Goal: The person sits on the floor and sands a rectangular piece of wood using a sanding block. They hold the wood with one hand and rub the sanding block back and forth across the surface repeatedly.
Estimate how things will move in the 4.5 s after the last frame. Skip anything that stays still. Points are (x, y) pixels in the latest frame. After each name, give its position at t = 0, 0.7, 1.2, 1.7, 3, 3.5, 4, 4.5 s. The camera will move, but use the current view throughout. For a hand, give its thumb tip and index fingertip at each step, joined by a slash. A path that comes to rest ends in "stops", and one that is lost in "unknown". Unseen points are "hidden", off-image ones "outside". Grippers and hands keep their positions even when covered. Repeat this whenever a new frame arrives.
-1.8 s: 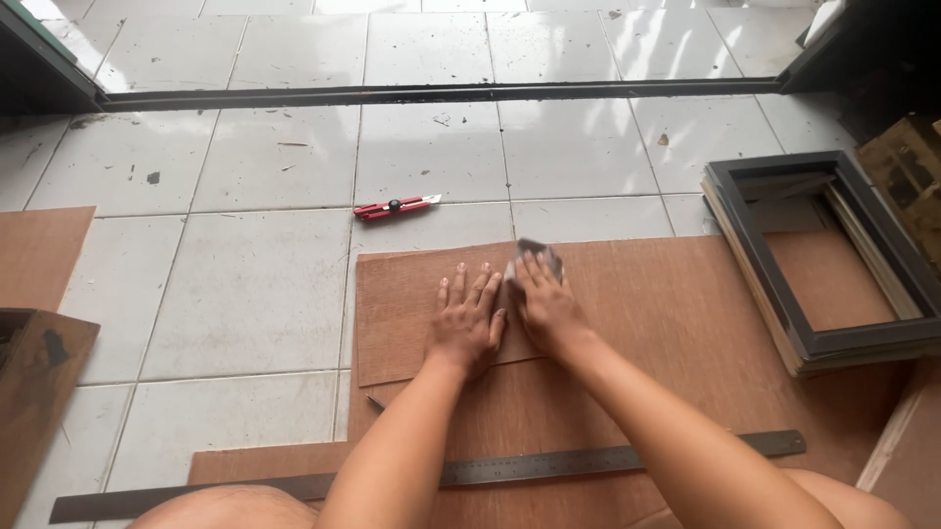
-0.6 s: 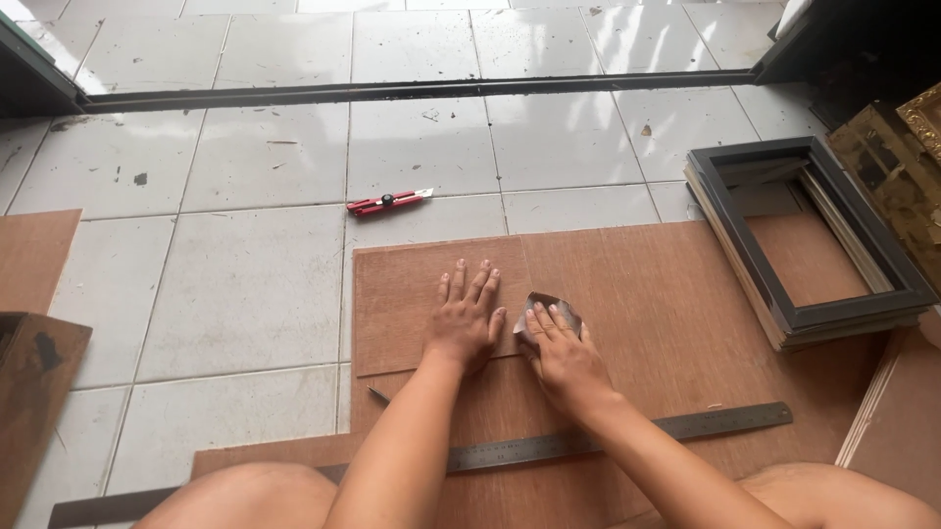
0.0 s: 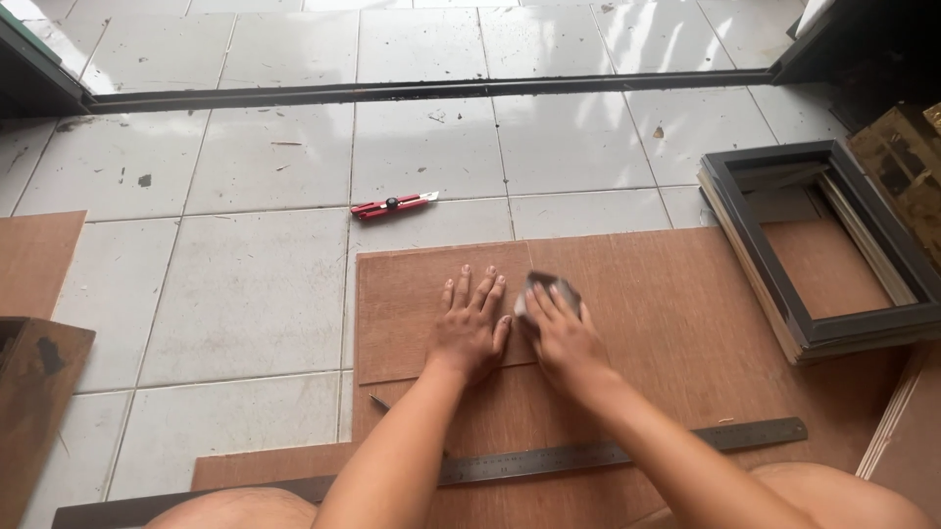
folded sandpaper block: (547, 300) (547, 303) (532, 260) (535, 256) (555, 329) (547, 289) (541, 259) (565, 355)
right hand: (533, 336)/(527, 295) (545, 343)/(529, 300) (523, 287)/(514, 251) (524, 279)/(518, 244) (546, 365)/(534, 322) (537, 326)/(528, 284) (521, 279)/(519, 250) (560, 397)/(542, 354)

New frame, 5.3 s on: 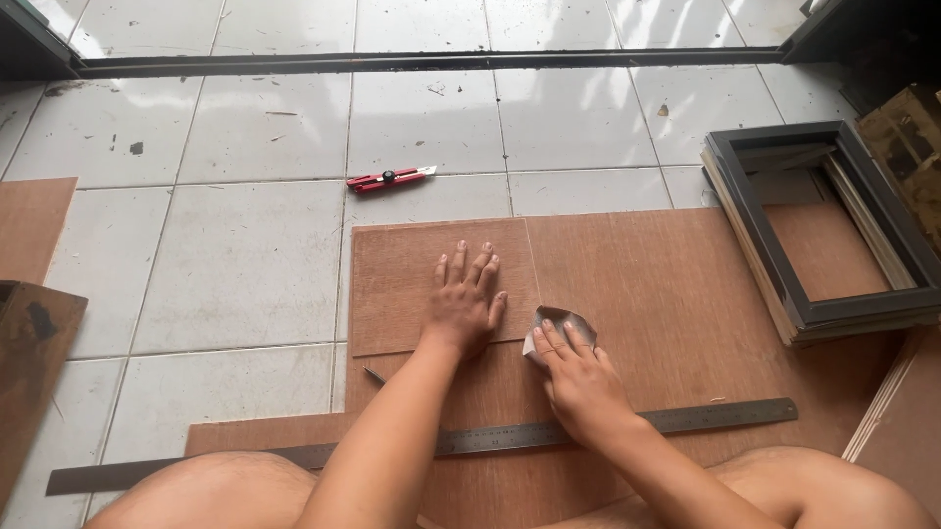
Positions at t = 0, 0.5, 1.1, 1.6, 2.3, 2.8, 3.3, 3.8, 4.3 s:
folded sandpaper block: (559, 335) (558, 336) (548, 279) (562, 366) (540, 248) (558, 289) (554, 263) (534, 221) (546, 264)
right hand: (549, 379)/(539, 335) (553, 382)/(538, 334) (529, 302)/(526, 271) (564, 412)/(540, 365) (531, 260)/(530, 231) (544, 313)/(534, 281) (544, 295)/(530, 260) (519, 235)/(512, 211) (530, 290)/(521, 258)

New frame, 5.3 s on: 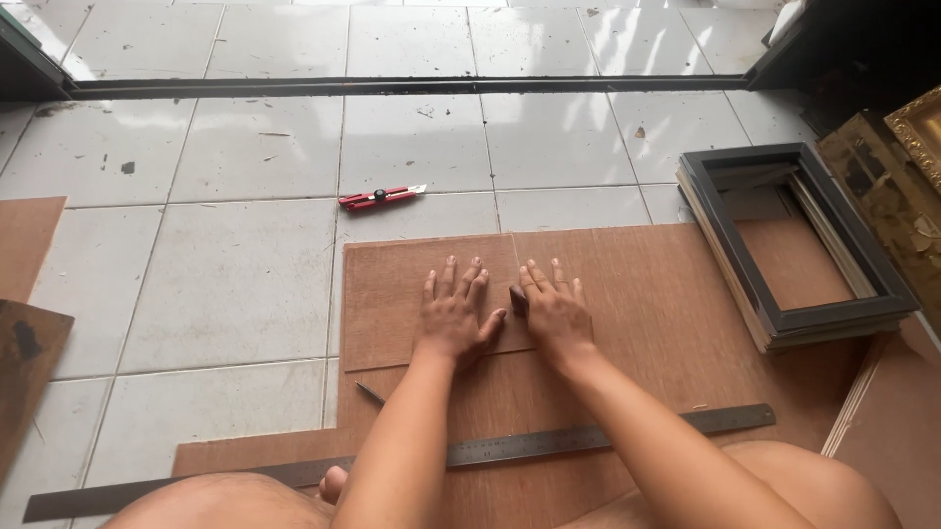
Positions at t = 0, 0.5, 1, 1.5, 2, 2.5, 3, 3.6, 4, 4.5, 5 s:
folded sandpaper block: (532, 300) (556, 313) (561, 345) (552, 335) (538, 307) (526, 247) (514, 241) (536, 299) (528, 259) (515, 288) (532, 287)
right hand: (527, 296)/(522, 268) (536, 342)/(531, 310) (542, 367)/(533, 343) (543, 367)/(525, 334) (527, 342)/(510, 309) (510, 268)/(499, 242) (498, 256)/(488, 230) (521, 333)/(511, 297) (514, 289)/(505, 254) (508, 287)/(505, 263) (518, 323)/(509, 286)

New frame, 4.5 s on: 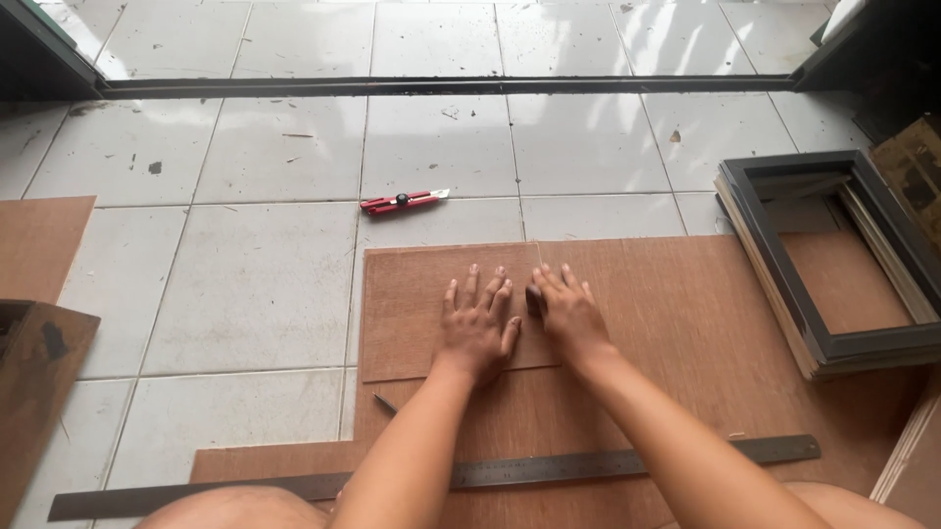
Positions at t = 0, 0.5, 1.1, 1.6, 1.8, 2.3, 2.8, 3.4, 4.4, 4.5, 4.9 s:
small rectangular plywood panel: (453, 309) (454, 306) (454, 310) (454, 307) (455, 306) (455, 307) (460, 307) (474, 328) (482, 295) (479, 295) (475, 291)
folded sandpaper block: (544, 300) (562, 299) (552, 257) (560, 283) (552, 247) (569, 331) (584, 388) (656, 313) (573, 321) (571, 337) (564, 342)
left hand: (519, 322)/(510, 285) (520, 322)/(509, 284) (519, 322)/(510, 284) (520, 320)/(511, 284) (521, 319)/(512, 281) (520, 321)/(509, 284) (525, 318)/(513, 282) (506, 315)/(479, 285) (516, 310)/(498, 274) stops
right hand: (538, 299)/(534, 273) (546, 336)/(538, 297) (541, 289)/(531, 252) (542, 316)/(535, 277) (537, 276)/(529, 237) (558, 370)/(544, 327) (582, 424)/(560, 390) (651, 324)/(643, 312) (566, 359)/(551, 318) (566, 381)/(552, 336) (552, 355)/(543, 317)

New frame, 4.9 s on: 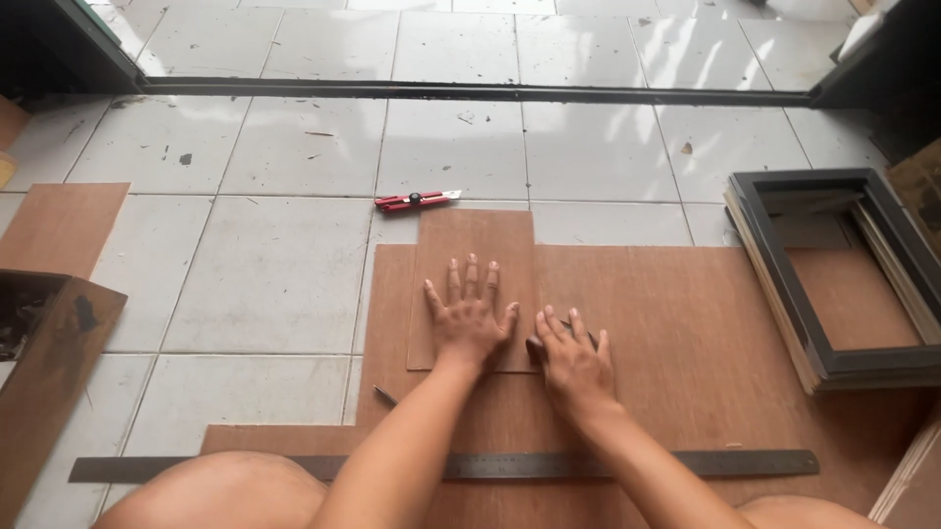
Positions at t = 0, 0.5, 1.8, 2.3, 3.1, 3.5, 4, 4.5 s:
folded sandpaper block: (559, 344) (555, 315) (518, 302) (517, 248) (514, 229) (512, 258) (511, 266) (512, 232)
right hand: (546, 355)/(539, 318) (548, 344)/(538, 319) (548, 341)/(528, 294) (529, 276)/(525, 239) (529, 251)/(522, 222) (527, 286)/(522, 251) (531, 290)/(522, 259) (530, 252)/(523, 225)

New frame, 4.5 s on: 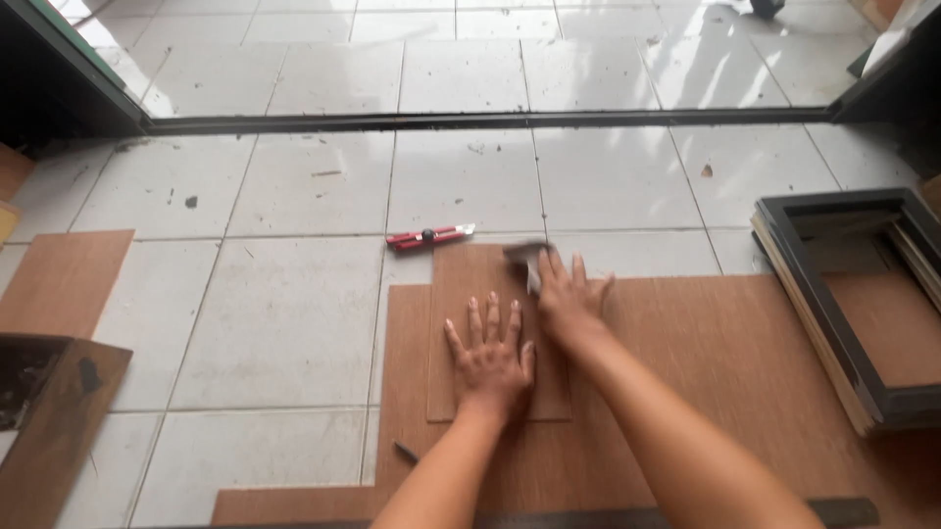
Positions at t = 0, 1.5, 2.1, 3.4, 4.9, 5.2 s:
folded sandpaper block: (532, 266) (551, 401) (550, 392) (590, 355) (593, 393) (587, 354)
left hand: (531, 347)/(517, 305) (530, 345)/(518, 306) (536, 349)/(521, 309) (541, 379)/(532, 339) stops
right hand: (553, 287)/(543, 257) (578, 437)/(562, 385) (582, 423)/(559, 375) (555, 375)/(573, 339) (579, 421)/(573, 376) (573, 377)/(569, 338)

